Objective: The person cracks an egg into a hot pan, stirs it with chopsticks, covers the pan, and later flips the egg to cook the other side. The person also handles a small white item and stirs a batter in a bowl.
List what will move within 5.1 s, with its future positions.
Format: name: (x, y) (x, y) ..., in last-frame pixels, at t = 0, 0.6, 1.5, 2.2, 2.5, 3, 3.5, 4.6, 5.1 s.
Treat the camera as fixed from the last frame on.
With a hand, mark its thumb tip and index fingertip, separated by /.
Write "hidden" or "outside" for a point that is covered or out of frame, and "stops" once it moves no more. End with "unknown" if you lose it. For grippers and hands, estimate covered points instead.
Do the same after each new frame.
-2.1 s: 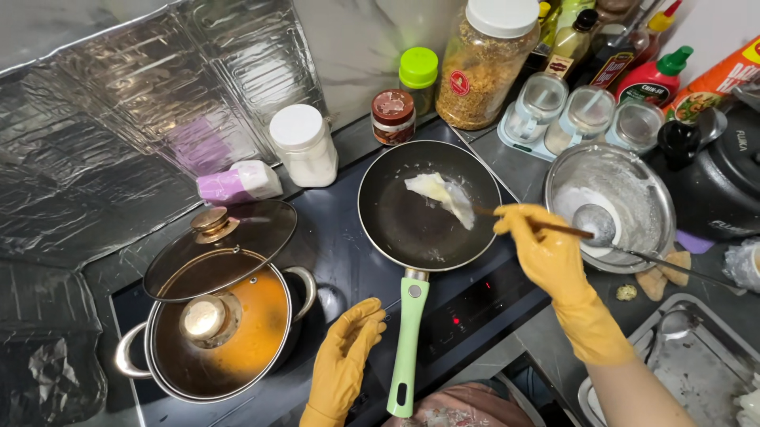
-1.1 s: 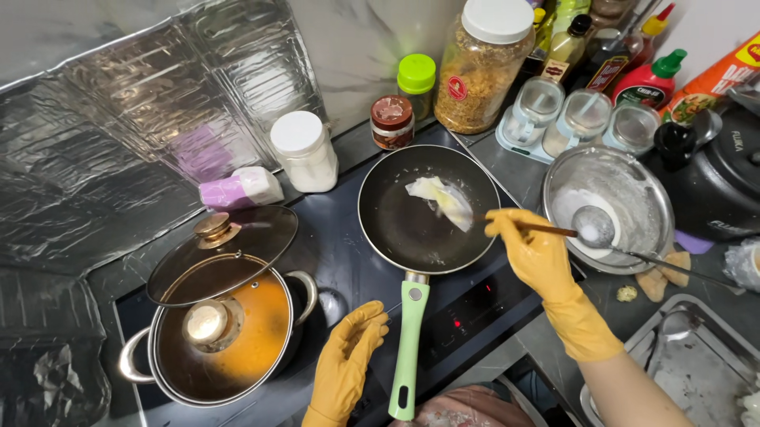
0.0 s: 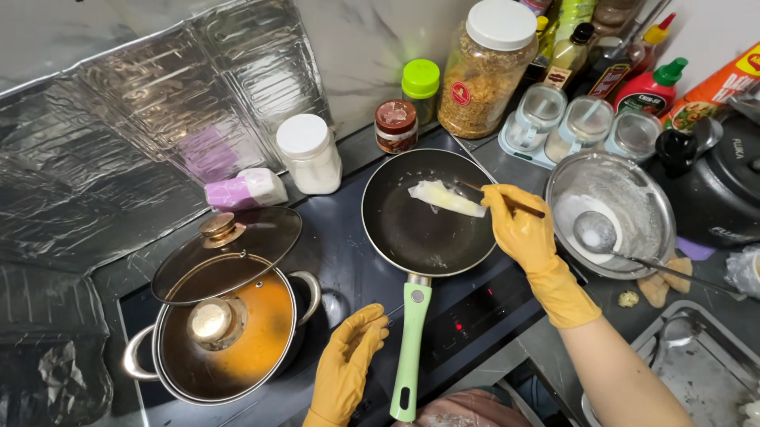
wooden chopstick: (501, 198) (494, 201) (514, 218) (485, 222) (495, 219) (476, 207) (505, 229) (495, 238) (508, 244)
small folded egg rice sheet: (446, 198) (445, 202) (435, 220) stops
left hand: (377, 330)/(379, 310) (378, 330)/(381, 311) (379, 332)/(382, 313) (379, 333)/(383, 314) (376, 334)/(379, 314) (374, 332)/(377, 313) (378, 332)/(382, 312) (378, 335)/(382, 315) (249, 209)/(208, 212)
right hand: (493, 191)/(489, 208) (483, 193)/(475, 200) (510, 211)/(496, 216) (479, 221)/(466, 224) (493, 215)/(477, 218) (477, 207)/(460, 207) (497, 218)/(485, 231) (489, 233)/(476, 238) (492, 231)/(486, 239)

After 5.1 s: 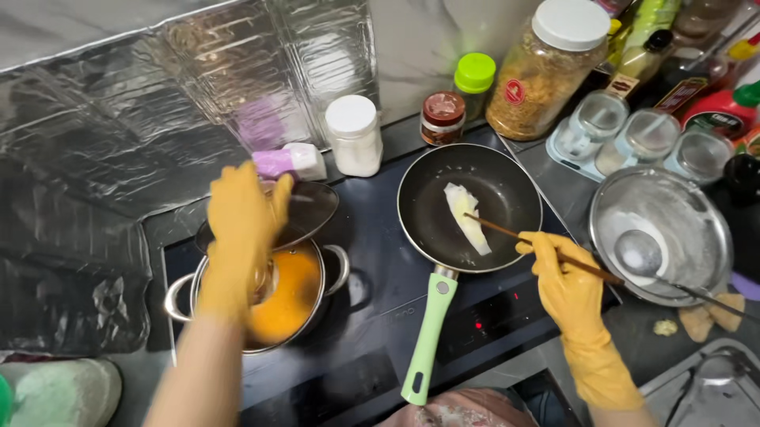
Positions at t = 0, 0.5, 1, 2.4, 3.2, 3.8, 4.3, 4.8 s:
wooden chopstick: (544, 249) (579, 273) (593, 279) (631, 289) (669, 380) outside outside outside
glass lid with copper knob: (268, 218) (269, 216) (265, 189) (465, 206) stops
left hand: (292, 180)/(254, 178) (279, 187)/(255, 194) (303, 133)/(281, 156) (485, 230)/(464, 188) (498, 327)/(501, 296) (537, 404)/(552, 387) outside outside
right hand: (529, 234)/(521, 242) (582, 261)/(559, 261) (606, 274)/(576, 264) (673, 295)/(628, 279) (725, 397)/(672, 375) outside outside outside

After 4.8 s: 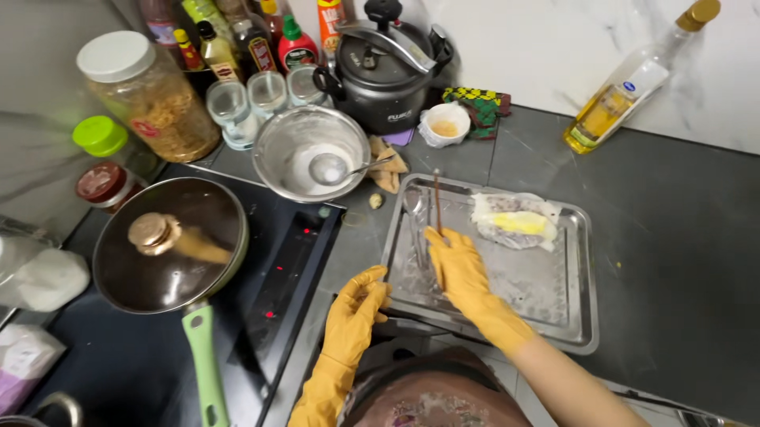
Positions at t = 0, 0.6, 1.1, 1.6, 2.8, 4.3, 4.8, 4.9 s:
wooden chopstick: (438, 228) (422, 222) stops
left hand: (378, 286)/(383, 270) (396, 257)/(391, 246) (445, 250)/(439, 238) (438, 252)/(434, 240) (481, 265)/(487, 256) (451, 253)/(451, 239) (376, 280)/(373, 264) (361, 287)/(358, 270)
right hand: (430, 231)/(438, 230) (448, 257)/(429, 227) (548, 260)/(543, 248) (589, 268)/(593, 264) (538, 269)/(529, 257) (564, 219)/(548, 206) (469, 243)/(455, 240) (452, 247)/(438, 243)

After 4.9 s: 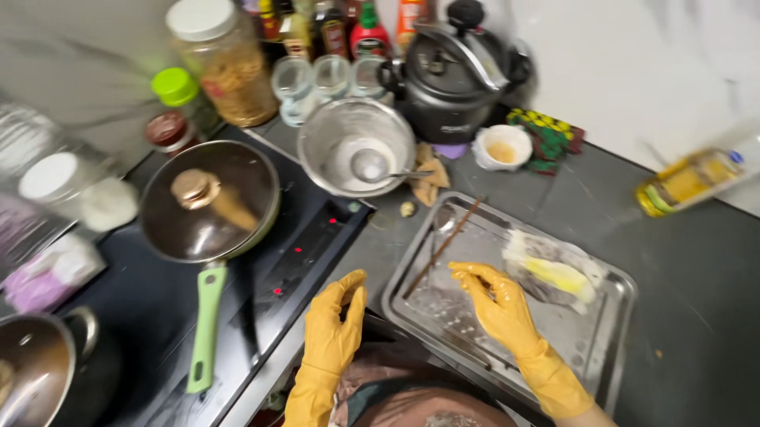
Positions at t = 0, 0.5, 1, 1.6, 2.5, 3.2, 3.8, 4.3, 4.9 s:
left hand: (361, 292)/(364, 274) (231, 291)/(240, 274) (228, 285)/(240, 271) (303, 269)/(311, 257) (164, 313)/(173, 296) (130, 324)/(144, 309) (122, 324)/(138, 307) (139, 327)/(154, 311) (161, 321)/(174, 307)
right hand: (466, 278)/(453, 269) (344, 256)/(332, 250) (376, 242)/(360, 231) (494, 183)/(483, 176) (227, 232)/(223, 219) (160, 199)/(190, 183) (167, 201)/(190, 175) (206, 226)/(214, 195) (260, 228)/(261, 220)

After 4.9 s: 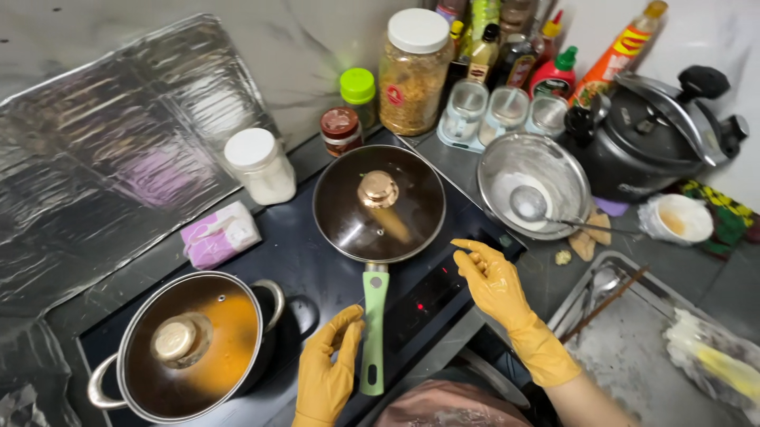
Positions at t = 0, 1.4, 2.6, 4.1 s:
steel batter bowl: (533, 186) (540, 178) (510, 163) (493, 165)
metal ladle: (528, 204) (560, 146) (494, 165) (502, 185)
left hand: (358, 325)/(361, 312) (500, 218)/(469, 200) (471, 213)/(446, 197) (458, 216)/(426, 197)
right hand: (458, 256)/(452, 245) (602, 221)/(601, 201) (559, 232)/(556, 214) (561, 271)/(549, 248)

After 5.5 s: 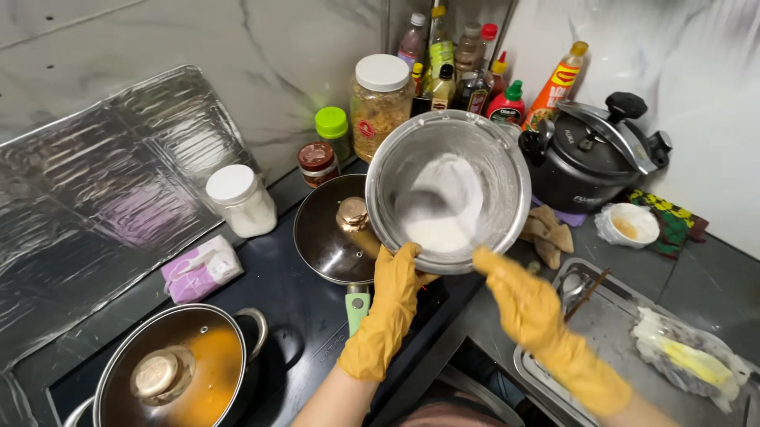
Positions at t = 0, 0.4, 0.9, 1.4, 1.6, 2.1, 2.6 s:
steel batter bowl: (448, 191) (438, 190) (437, 189) (419, 187) (417, 188) (425, 193) (426, 193)
metal ladle: (423, 206) (430, 196) (407, 205) (441, 181) (430, 196) (441, 207) (443, 207)
left hand: (420, 248)/(398, 234) (409, 249)/(406, 242) (407, 249)/(406, 243) (395, 244)/(376, 232) (394, 245)/(372, 233) (403, 245)/(374, 224) (403, 250)/(376, 236)
right hand: (489, 280)/(480, 262) (491, 269)/(486, 241) (469, 281)/(458, 254) (495, 258)/(485, 239) (481, 276)/(473, 258) (503, 273)/(482, 250) (511, 277)/(489, 254)

